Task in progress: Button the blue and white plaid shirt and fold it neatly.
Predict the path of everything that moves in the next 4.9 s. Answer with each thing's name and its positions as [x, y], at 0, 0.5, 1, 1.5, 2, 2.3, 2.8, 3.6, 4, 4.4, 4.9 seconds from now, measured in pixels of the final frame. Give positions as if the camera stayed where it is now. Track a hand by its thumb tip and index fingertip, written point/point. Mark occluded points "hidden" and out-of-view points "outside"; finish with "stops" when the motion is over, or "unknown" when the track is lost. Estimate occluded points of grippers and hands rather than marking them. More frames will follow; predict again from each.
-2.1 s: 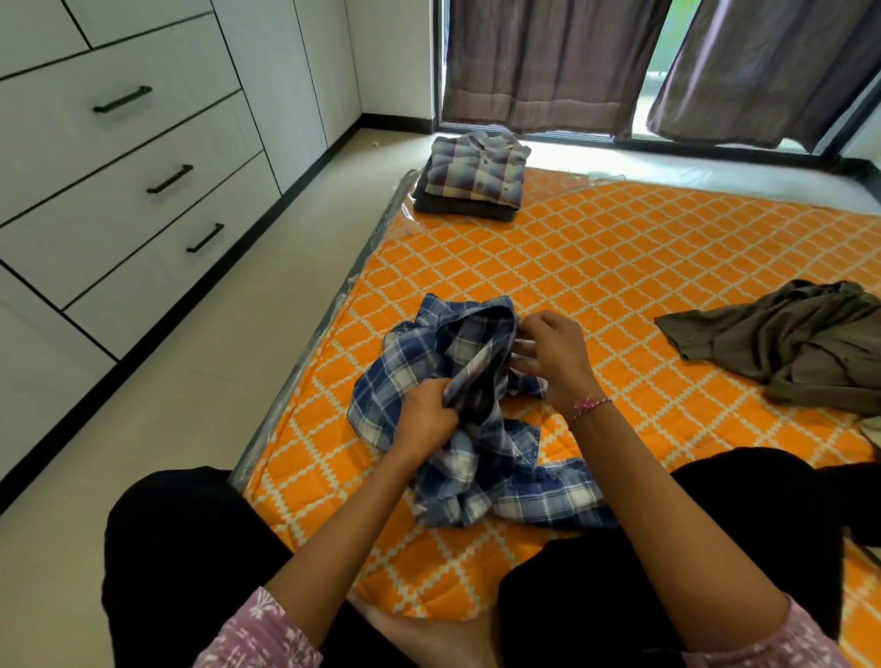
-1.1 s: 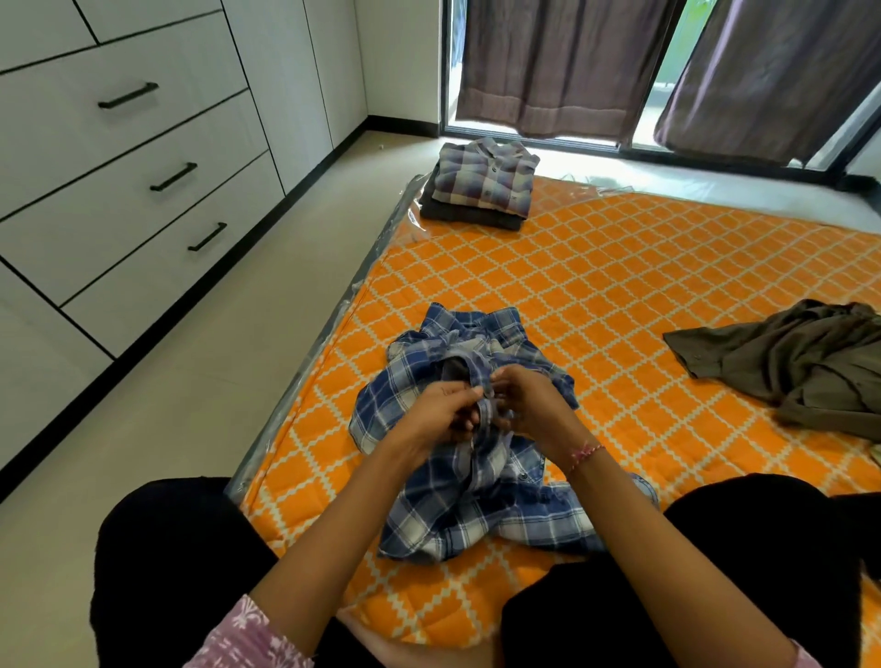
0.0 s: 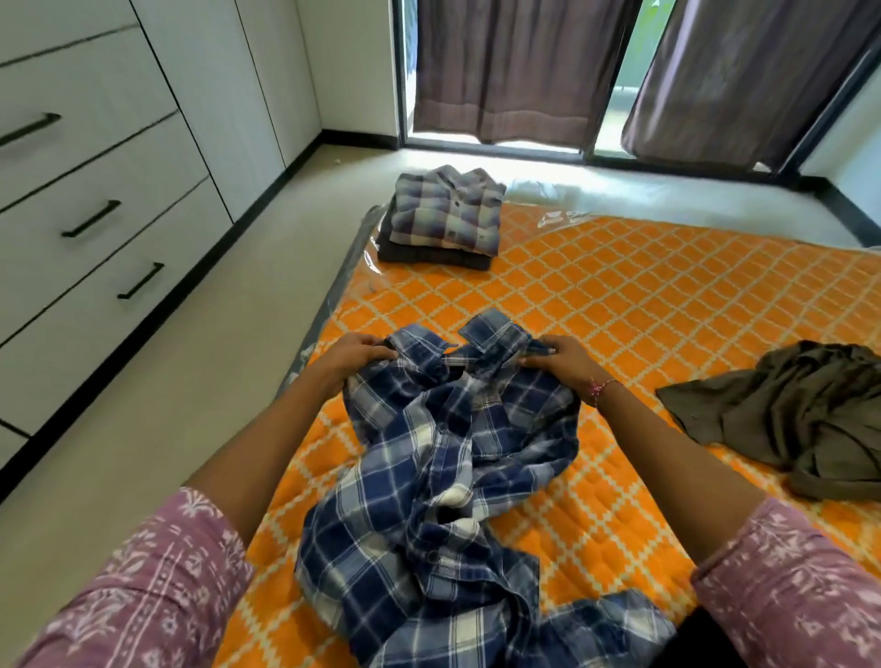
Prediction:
blue and white plaid shirt: [440, 496] [466, 339] [465, 244] [524, 241] [520, 206] [508, 273] [467, 240] [455, 396] [443, 420] [452, 432] [471, 497]
left hand: [401, 355]/[394, 362] [312, 132]/[308, 156] outside outside outside outside/[243, 11] outside [351, 491]/[318, 442] [357, 544]/[350, 479] [353, 545]/[347, 488] outside
right hand: [519, 353]/[524, 355] [562, 171]/[561, 169] outside outside outside outside outside [596, 482]/[603, 418] [564, 560]/[572, 495] [547, 551]/[572, 494] outside

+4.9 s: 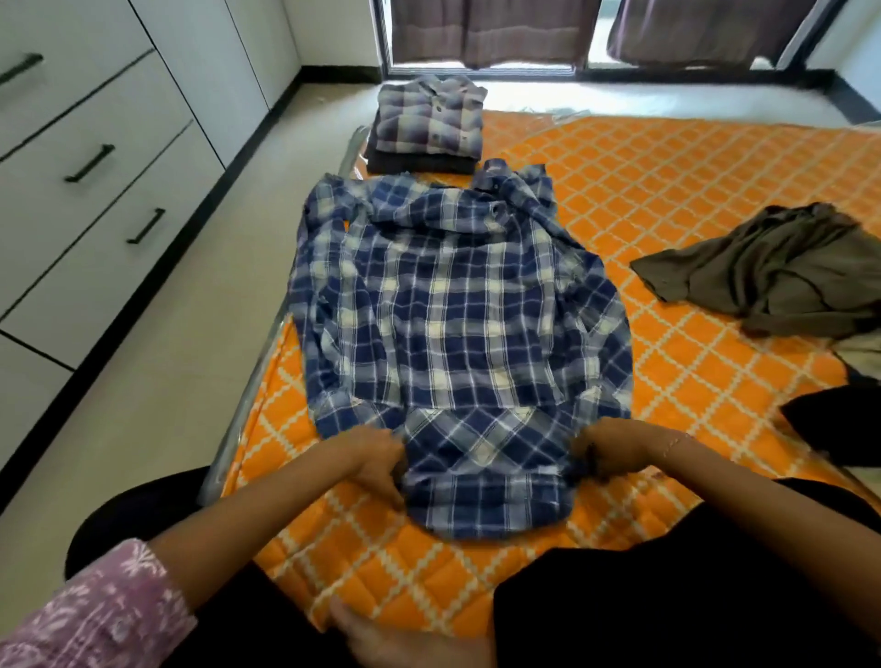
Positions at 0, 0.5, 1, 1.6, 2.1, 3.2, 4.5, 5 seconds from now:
blue and white plaid shirt: [461, 344] [455, 355] [459, 345] [434, 301] [437, 313] [466, 290] [468, 302] [474, 330]
left hand: [405, 493]/[382, 477] [473, 481]/[442, 418] [443, 326]/[418, 304] [539, 265]/[512, 244] [541, 276]/[514, 248] [406, 194]/[397, 196] [409, 272]/[376, 263] [280, 312]/[283, 321]
right hand: [595, 465]/[588, 464] [513, 439]/[541, 391] [515, 302]/[531, 274] [597, 214]/[585, 231] [695, 210]/[695, 217] [573, 187]/[568, 194] [512, 265]/[541, 246] [374, 294]/[391, 261]

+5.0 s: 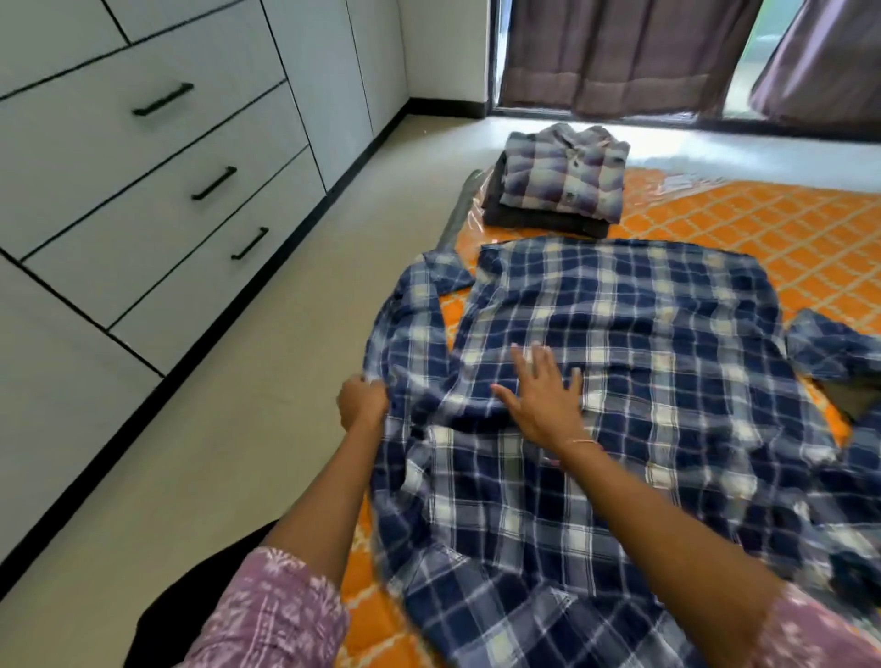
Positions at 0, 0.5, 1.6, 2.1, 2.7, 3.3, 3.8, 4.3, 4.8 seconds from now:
blue and white plaid shirt: [606, 441] [595, 463] [631, 506] [650, 512] [668, 538] [657, 534] [665, 556] [661, 533] [641, 408]
left hand: [381, 380]/[381, 389] [475, 391]/[483, 389] [452, 641]/[477, 605] [466, 600]/[479, 552] [455, 622]/[494, 559] [455, 648]/[485, 561] outside [541, 537]/[513, 473] [494, 328]/[495, 321]
right hand: [494, 383]/[515, 343] [403, 366]/[420, 347] [621, 407]/[606, 406] [789, 509]/[798, 508] [630, 592]/[595, 541] [722, 617]/[705, 587] outside [568, 516]/[577, 466] [523, 292]/[513, 310]

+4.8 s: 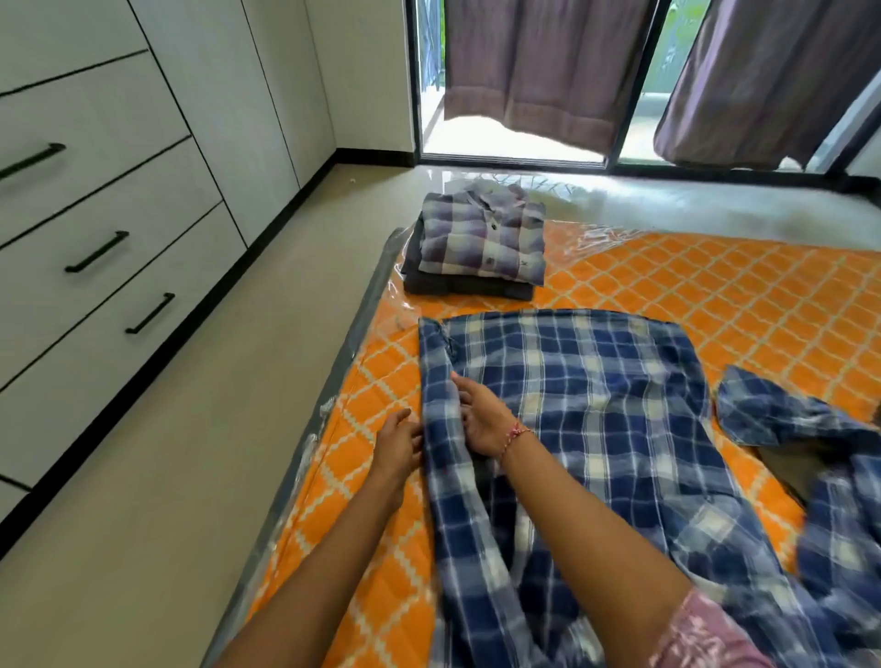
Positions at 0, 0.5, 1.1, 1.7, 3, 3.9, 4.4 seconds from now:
blue and white plaid shirt: [585, 510] [566, 473] [564, 487] [613, 577] outside [619, 658] [641, 656]
left hand: [416, 422]/[417, 410] [472, 348]/[470, 358] [470, 329]/[452, 323] [469, 475]/[440, 447] outside outside outside/[600, 655]
right hand: [445, 379]/[434, 401] [519, 348]/[504, 353] [543, 346]/[548, 321] [525, 481]/[537, 455] outside [778, 618]/[742, 603] outside/[827, 607]

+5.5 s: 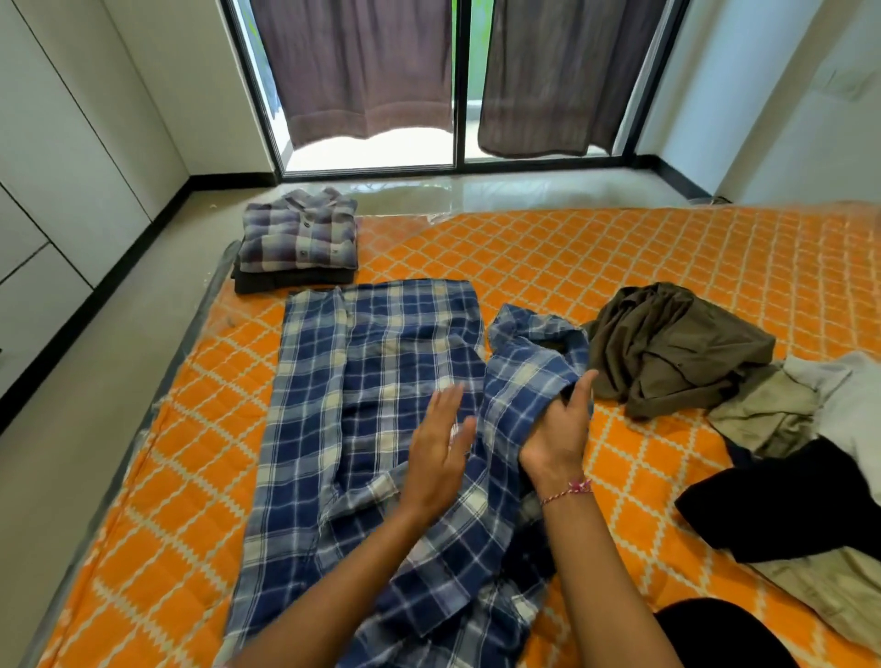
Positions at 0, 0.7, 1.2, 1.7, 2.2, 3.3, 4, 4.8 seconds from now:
blue and white plaid shirt: [392, 475] [382, 428] [381, 445] [393, 439] [395, 468] [381, 498] [380, 514] [403, 491]
left hand: [478, 398]/[471, 370] [298, 326]/[333, 329] [322, 345]/[341, 358] [327, 363]/[339, 372] [319, 403]/[314, 394] [485, 510]/[466, 467] [515, 586]/[469, 520] [586, 544]/[545, 472]
right hand: [575, 361]/[524, 349] [323, 349]/[332, 332] [332, 342]/[362, 314] [320, 332]/[332, 308] [291, 531]/[326, 484] [499, 516]/[485, 518] [585, 472]/[557, 462] [607, 417]/[562, 409]

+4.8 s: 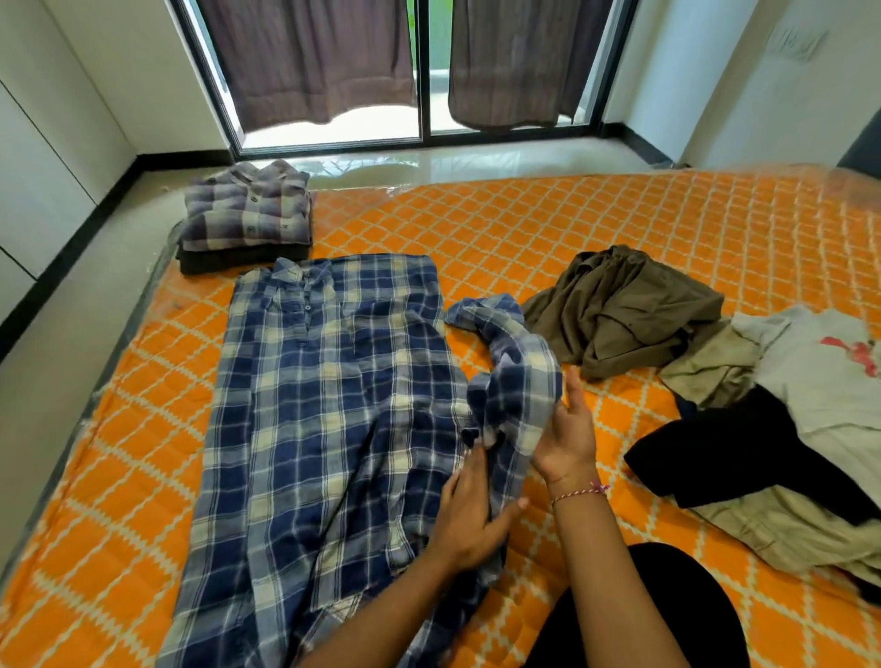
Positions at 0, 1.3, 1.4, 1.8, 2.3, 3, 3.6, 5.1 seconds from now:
blue and white plaid shirt: [351, 461] [318, 495] [310, 504] [272, 526] [265, 537] [269, 532] [294, 446] [264, 490]
left hand: [532, 499]/[498, 435] [277, 452]/[297, 451] [240, 429]/[260, 421] [64, 500]/[109, 476] [121, 573]/[109, 579] [261, 530]/[238, 498] [356, 368]/[343, 360] [163, 449]/[106, 432]
right hand: [548, 375]/[510, 372] [357, 499]/[336, 476] [334, 496]/[315, 466] [285, 574]/[276, 562] [269, 631]/[266, 570] [265, 594]/[278, 600] [378, 302]/[374, 323] [245, 423]/[280, 387]

